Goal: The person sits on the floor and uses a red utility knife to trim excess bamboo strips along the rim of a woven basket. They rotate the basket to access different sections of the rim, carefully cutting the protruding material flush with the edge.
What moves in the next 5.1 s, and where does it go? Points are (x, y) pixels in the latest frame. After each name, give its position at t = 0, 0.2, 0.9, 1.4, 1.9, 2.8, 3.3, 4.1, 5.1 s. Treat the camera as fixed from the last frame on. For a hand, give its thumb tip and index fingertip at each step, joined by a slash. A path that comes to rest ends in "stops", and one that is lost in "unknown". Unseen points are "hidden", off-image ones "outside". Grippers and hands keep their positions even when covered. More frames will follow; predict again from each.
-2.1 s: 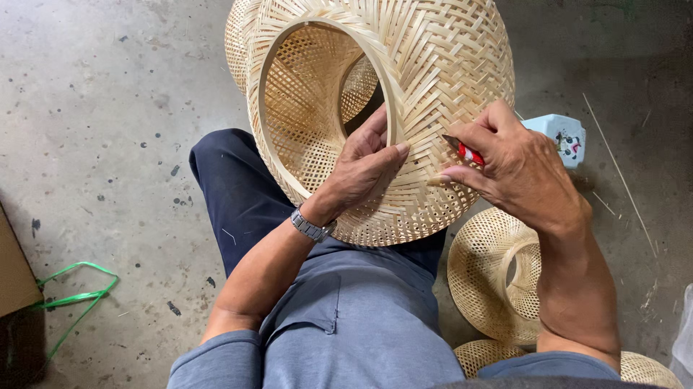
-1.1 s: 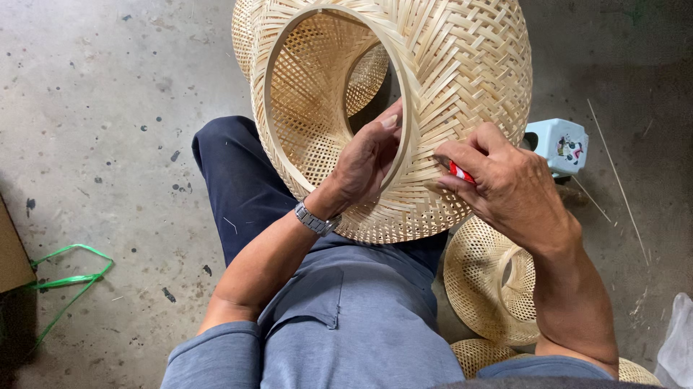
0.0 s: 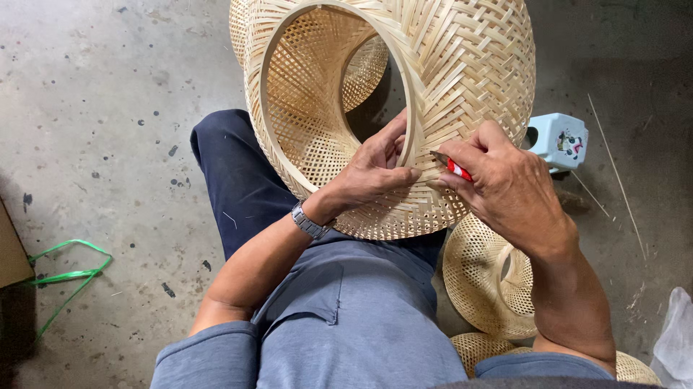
knife with red band and wooden handle: (460, 171) (459, 171) (523, 168) (504, 169) (498, 166) (543, 168) (534, 157) (525, 162) (545, 152)
left hand: (418, 175)/(423, 104) (417, 175)/(426, 105) (422, 161)/(424, 109) (421, 164)/(426, 111) (420, 164)/(428, 123) (435, 157)/(434, 115) (438, 163)/(438, 121) (432, 152)/(433, 113) (381, 70)/(427, 62)
right hand: (440, 184)/(441, 149) (437, 183)/(438, 148) (472, 180)/(491, 140) (461, 187)/(472, 144) (461, 187)/(471, 146) (486, 176)/(508, 135) (484, 175)/(502, 132) (496, 170)/(536, 104) (548, 123)/(551, 99)

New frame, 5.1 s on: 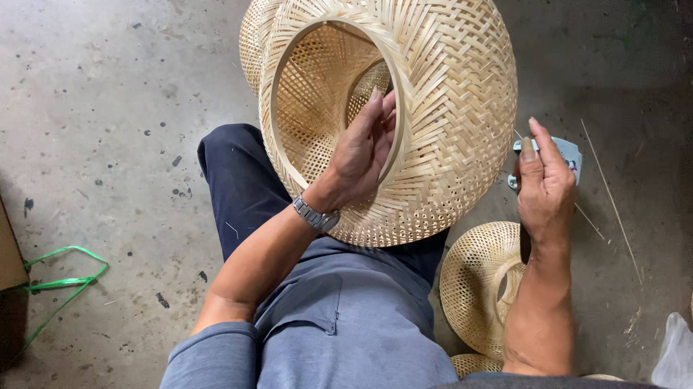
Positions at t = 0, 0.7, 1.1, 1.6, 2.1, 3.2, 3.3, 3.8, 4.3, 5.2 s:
large woven bamboo basket: (388, 110) (384, 113) (381, 113) (380, 114) (388, 103) (396, 123) (402, 121) (389, 111) (399, 108) (399, 106)
knife with red band and wooden handle: (527, 173) (453, 178) (453, 185) (533, 146) (475, 181) (459, 195) (460, 190) (494, 147) (509, 144) (490, 160)
left hand: (374, 92)/(417, 86) (412, 119)/(426, 88) (415, 121)/(425, 88) (411, 120)/(423, 91) (424, 142)/(419, 88) (412, 181)/(429, 144) (404, 177)/(423, 140) (405, 136)/(422, 111) (406, 123)/(418, 93) (427, 132)/(436, 102)
right hand: (528, 146)/(532, 124) (442, 191)/(457, 133) (441, 182)/(441, 139) (521, 144)/(538, 109) (462, 182)/(468, 137) (450, 202)/(450, 161) (453, 200)/(454, 159) (479, 150)/(491, 114) (500, 149)/(494, 128) (481, 169)/(479, 160)

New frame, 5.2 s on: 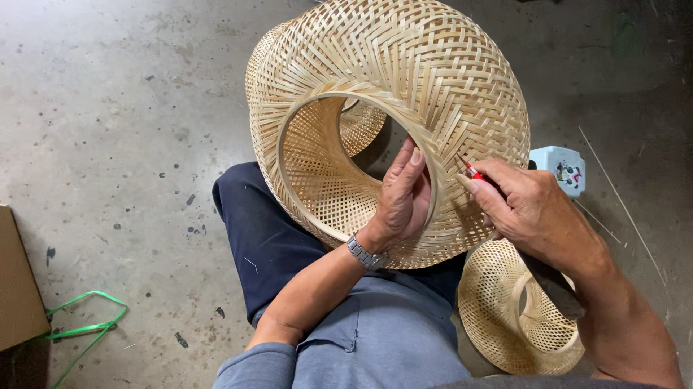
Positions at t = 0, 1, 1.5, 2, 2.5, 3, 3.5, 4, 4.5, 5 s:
knife with red band and wooden handle: (479, 177) (472, 198) (505, 254) (489, 222) (464, 200) (459, 194) (454, 189) stops
left hand: (418, 156)/(423, 127) (429, 165)/(428, 133) (433, 159)/(436, 136) (434, 175)/(433, 145) (427, 184)/(431, 147) (431, 186)/(437, 154) stops
right hand: (471, 186)/(469, 178) (455, 203)/(452, 151) (523, 229)/(470, 230) (485, 233)/(483, 202) (466, 203)/(456, 195) (464, 188)/(454, 196) (449, 194)/(459, 193) (452, 197)/(451, 196) (445, 196)/(455, 195) (452, 194)/(456, 190)

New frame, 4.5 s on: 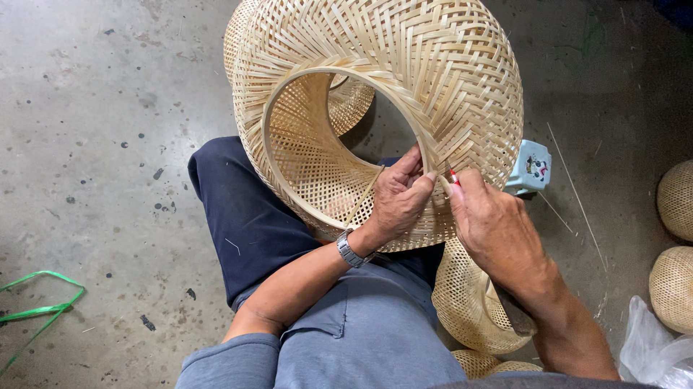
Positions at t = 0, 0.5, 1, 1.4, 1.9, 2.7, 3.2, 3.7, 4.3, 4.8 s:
knife with red band and wooden handle: (457, 182) (458, 179) (455, 189) (453, 188) (453, 185) (449, 183) (480, 195) (482, 173) (477, 180) (471, 175)
right hand: (450, 187)/(459, 186) (456, 184)/(459, 180) (451, 195)/(451, 186) (449, 196)/(450, 187) (447, 192)/(457, 191) (447, 186)/(451, 177) (469, 204)/(478, 174) (478, 192)/(475, 152) (470, 196)/(472, 158) (464, 193)/(464, 158)

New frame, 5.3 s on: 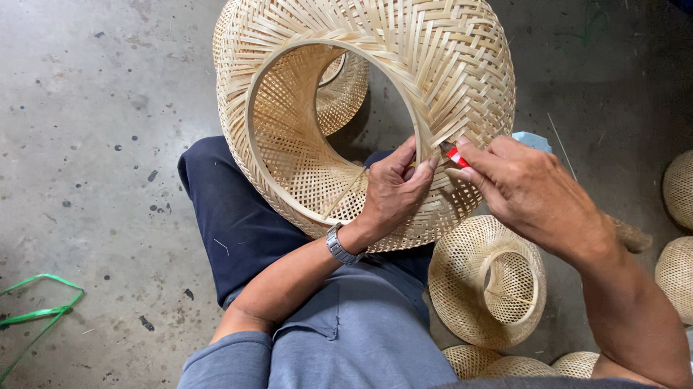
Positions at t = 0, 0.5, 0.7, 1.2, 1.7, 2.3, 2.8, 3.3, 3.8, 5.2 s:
knife with red band and wooden handle: (459, 159) (450, 156) (447, 154) (456, 146) (451, 159) (441, 141) (448, 160) (448, 167) (454, 179) (443, 186)
left hand: (434, 161)/(437, 134) (433, 158)/(433, 134) (431, 157)/(432, 128) (427, 154)/(427, 125) (419, 158)/(425, 124) (421, 158)/(426, 122) (422, 154)/(428, 121) (412, 151)/(425, 125) (412, 155)/(425, 125) (415, 160)/(425, 132)
right hand: (463, 176)/(454, 149) (452, 178)/(448, 148) (454, 178)/(445, 152) (466, 160)/(453, 150) (451, 181)/(439, 143) (473, 150)/(451, 144) (443, 175)/(438, 139) (441, 175)/(433, 142) (435, 194)/(434, 162) (439, 193)/(438, 156)

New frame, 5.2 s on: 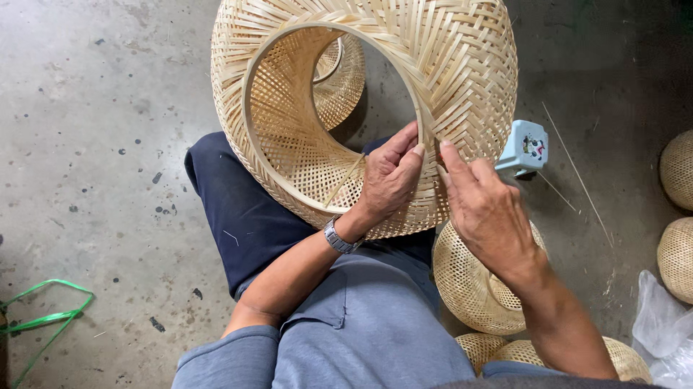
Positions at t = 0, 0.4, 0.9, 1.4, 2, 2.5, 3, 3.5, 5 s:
knife with red band and wooden handle: (449, 173) (450, 176) (447, 174) (442, 184) (444, 179) (458, 182) (476, 179) (463, 180) (455, 175)
left hand: (421, 148)/(430, 120) (421, 158)/(434, 127) (432, 171)/(428, 126) (427, 174)/(429, 143) (428, 170)/(427, 153) (425, 167)/(427, 158) (420, 169)/(419, 167) stops
right hand: (445, 181)/(445, 143) (443, 187)/(440, 170) (444, 179)/(444, 161) (439, 192)/(440, 166) (444, 188)/(439, 168) (463, 190)/(454, 167) (480, 189)/(479, 160) (453, 199)/(451, 163) (444, 196)/(440, 161)

